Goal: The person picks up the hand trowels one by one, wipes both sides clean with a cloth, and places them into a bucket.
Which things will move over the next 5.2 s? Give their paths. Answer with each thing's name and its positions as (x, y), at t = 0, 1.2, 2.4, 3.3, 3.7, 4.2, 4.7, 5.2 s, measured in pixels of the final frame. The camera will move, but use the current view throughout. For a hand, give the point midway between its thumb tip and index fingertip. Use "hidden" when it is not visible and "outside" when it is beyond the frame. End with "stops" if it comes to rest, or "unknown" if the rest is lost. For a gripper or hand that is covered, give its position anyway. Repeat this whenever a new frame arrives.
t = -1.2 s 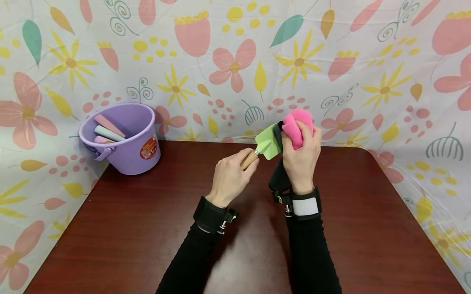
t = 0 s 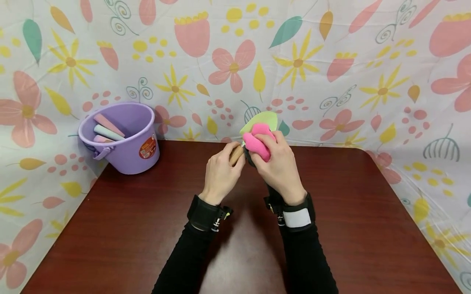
light green hand trowel with wooden handle: (248, 133) (270, 153) (274, 130) (276, 155) (280, 153) (275, 144) (274, 151) (274, 154)
pink and dark gray cloth: (258, 152) (296, 149) (262, 153) (308, 153) (316, 154) (288, 159) (291, 162) (310, 152)
left hand: (249, 150) (268, 162) (259, 155) (272, 164) (275, 164) (272, 163) stops
right hand: (261, 145) (307, 130) (264, 146) (325, 129) (336, 126) (305, 129) (312, 127) (332, 123)

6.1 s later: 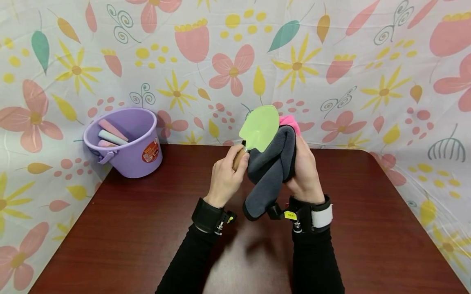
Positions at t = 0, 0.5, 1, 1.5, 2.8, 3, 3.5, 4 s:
light green hand trowel with wooden handle: (252, 137) (269, 153) (283, 167) (280, 169) (245, 158) (235, 158) (200, 151) (153, 127)
pink and dark gray cloth: (277, 159) (287, 162) (312, 155) (315, 152) (303, 167) (311, 171) (319, 190) (313, 203)
left hand: (254, 152) (266, 165) (277, 177) (274, 178) (241, 167) (231, 166) (198, 158) (151, 134)
right hand: (294, 130) (304, 131) (331, 128) (339, 122) (318, 141) (321, 144) (320, 163) (313, 180)

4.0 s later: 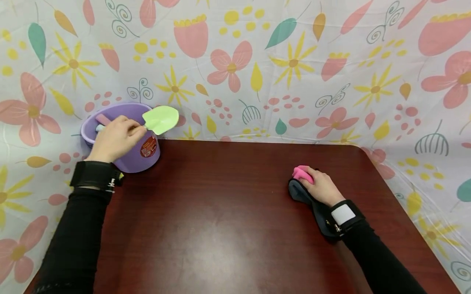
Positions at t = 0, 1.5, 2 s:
light green hand trowel with wooden handle: (152, 123) (133, 132) hidden
left hand: (150, 129) (133, 135) (137, 132)

